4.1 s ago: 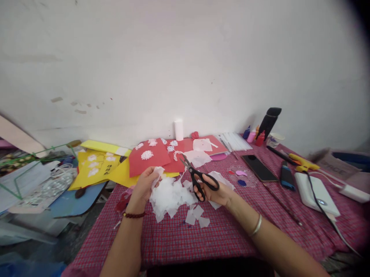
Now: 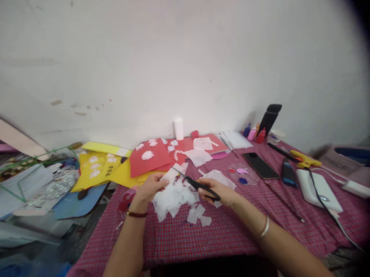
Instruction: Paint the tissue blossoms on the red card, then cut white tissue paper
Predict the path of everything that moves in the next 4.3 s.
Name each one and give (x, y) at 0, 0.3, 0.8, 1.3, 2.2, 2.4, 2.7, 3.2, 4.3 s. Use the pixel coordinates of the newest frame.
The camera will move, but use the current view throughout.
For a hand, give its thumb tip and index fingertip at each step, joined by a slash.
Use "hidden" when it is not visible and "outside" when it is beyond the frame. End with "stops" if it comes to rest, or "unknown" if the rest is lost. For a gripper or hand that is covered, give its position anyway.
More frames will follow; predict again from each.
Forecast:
black-handled scissors: (194, 185) (194, 187) (192, 188) (193, 186) (191, 188) (191, 188) (192, 188) (212, 172) (217, 162)
small white tissue strip: (173, 174) (158, 170) (173, 171) (166, 168) (170, 175) (167, 176) hidden hidden hidden
narrow red-spotted tissue scrap: (184, 168) (184, 168) (184, 168) (184, 168) (184, 168) (184, 168) (184, 168) (184, 168) (175, 152)
left hand: (171, 182)/(170, 181) (159, 171)/(156, 174) (171, 174)/(169, 176) (165, 171)/(163, 171) (172, 174)/(169, 175) (169, 174)/(166, 175) (167, 178)/(166, 166) (168, 185)/(171, 181) (178, 148)/(177, 149)
right hand: (197, 191)/(192, 189) (198, 197)/(189, 190) (197, 197)/(188, 191) (197, 193)/(190, 191) (194, 194)/(189, 193) (195, 197)/(189, 195) (205, 192)/(192, 196) (227, 177)/(207, 179) (223, 164)/(213, 165)

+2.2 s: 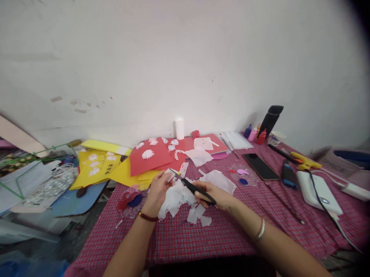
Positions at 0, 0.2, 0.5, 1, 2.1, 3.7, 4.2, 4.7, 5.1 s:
black-handled scissors: (192, 188) (192, 188) (193, 188) (213, 172) (218, 162) (218, 166) (213, 166) (211, 168) (210, 169)
narrow red-spotted tissue scrap: (184, 168) (184, 168) (184, 168) (184, 168) (175, 152) hidden hidden hidden hidden
left hand: (173, 173)/(170, 174) (170, 173)/(167, 174) (167, 177)/(167, 165) (168, 184)/(172, 180) (179, 147)/(178, 148) unknown
right hand: (195, 194)/(189, 193) (196, 197)/(189, 194) (206, 192)/(192, 196) (229, 178)/(208, 179) (225, 164)/(214, 165) (222, 166)/(215, 167) (218, 168)/(213, 170) (215, 172)/(209, 172) (214, 172)/(208, 173)

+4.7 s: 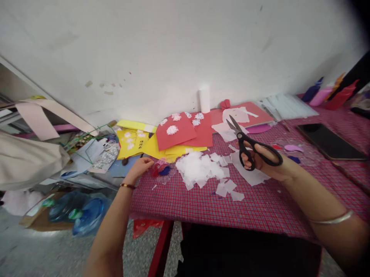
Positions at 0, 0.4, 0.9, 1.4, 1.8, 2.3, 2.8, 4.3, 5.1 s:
black-handled scissors: (247, 142) (246, 143) (244, 144) (244, 145) (248, 143) (256, 141) (261, 139) (309, 125) (244, 158)
large white tissue sheet: (250, 170) (250, 170) (250, 170) (250, 170) (250, 170) (250, 170) (250, 170) (253, 163) (205, 146)
bunch of small white tissue squares: (228, 189) (228, 189) (228, 189) (228, 189) (228, 189) (232, 189) (219, 171) (221, 174) (221, 174)
right hand: (253, 147)/(244, 147) (252, 147)/(243, 148) (248, 148)/(241, 149) (248, 149)/(239, 149) (257, 147)/(245, 146) (269, 144)/(255, 145) (277, 143)/(260, 146) (342, 137)/(302, 129) (256, 167)/(245, 155)

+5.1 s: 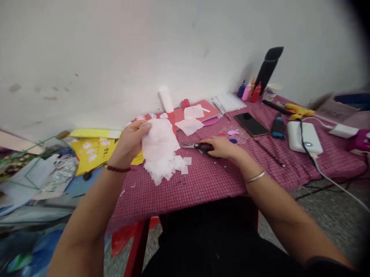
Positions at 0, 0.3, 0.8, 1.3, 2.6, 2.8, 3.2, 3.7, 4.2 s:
black-handled scissors: (201, 147) (209, 154) (209, 154) (209, 154) (209, 154) (209, 154) (209, 154) (209, 154) (202, 148)
large white tissue sheet: (160, 142) (176, 144) (149, 152) (164, 149) (195, 135) (192, 140) (185, 138) (182, 146) (162, 153)
left hand: (153, 127)/(153, 126) (172, 142)/(177, 138) (135, 131)/(138, 136) (151, 150)/(161, 149) (187, 133)/(187, 133) (187, 141)/(185, 140) (176, 139)/(173, 141) (174, 139)/(177, 139) (154, 146)/(157, 145)
right hand: (208, 152)/(200, 144) (180, 151)/(175, 128) (156, 145)/(160, 152) (171, 143)/(173, 148) (204, 121)/(203, 129) (204, 121)/(204, 128) (192, 133)/(191, 137) (189, 137)/(188, 142) (212, 151)/(205, 145)

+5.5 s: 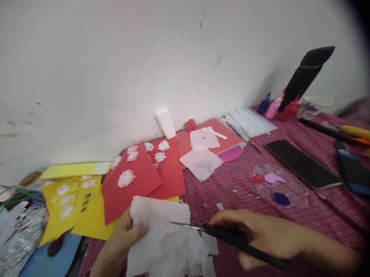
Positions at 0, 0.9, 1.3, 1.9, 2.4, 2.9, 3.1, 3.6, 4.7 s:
black-handled scissors: (228, 236) (230, 236) (230, 233) (229, 234) (229, 234) (226, 233) (228, 233) (224, 231) (224, 228)
large white tissue sheet: (160, 229) (168, 231) (168, 231) (171, 228) (178, 230) (177, 230) (178, 229) (179, 235) (182, 232)
left hand: (152, 226)/(149, 207) (162, 223)/(158, 210) (163, 223)/(160, 210) (167, 219)/(164, 213) (174, 221)/(172, 217) (175, 223)/(175, 220) (174, 221)/(176, 215) (185, 231)/(188, 219) (181, 222)/(186, 214)
right hand: outside/(209, 236) outside/(212, 235) (241, 268)/(216, 236) (247, 272)/(213, 233) (246, 269)/(213, 234) (238, 261)/(217, 240) (243, 263)/(215, 231) (235, 257)/(209, 229) (237, 250)/(214, 225)

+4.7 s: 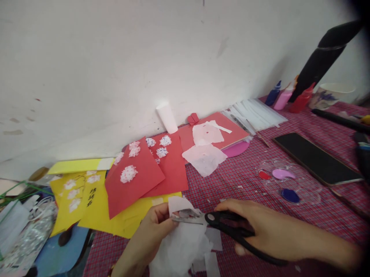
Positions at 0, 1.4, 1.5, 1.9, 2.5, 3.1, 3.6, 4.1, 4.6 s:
black-handled scissors: (228, 225) (233, 214) (235, 216) (232, 222) (231, 223) (230, 221) (229, 222) (227, 223) (226, 221)
large white tissue sheet: (184, 229) (160, 193) (160, 193) (163, 195) (168, 198) (169, 196) (167, 198) (177, 203) (176, 202)
right hand: (242, 248)/(218, 222) (245, 240)/(219, 219) (249, 243)/(221, 222) (243, 261)/(217, 220) (248, 257)/(220, 221) (241, 255)/(219, 225) (243, 256)/(216, 223) (239, 255)/(215, 226) (237, 250)/(213, 224)

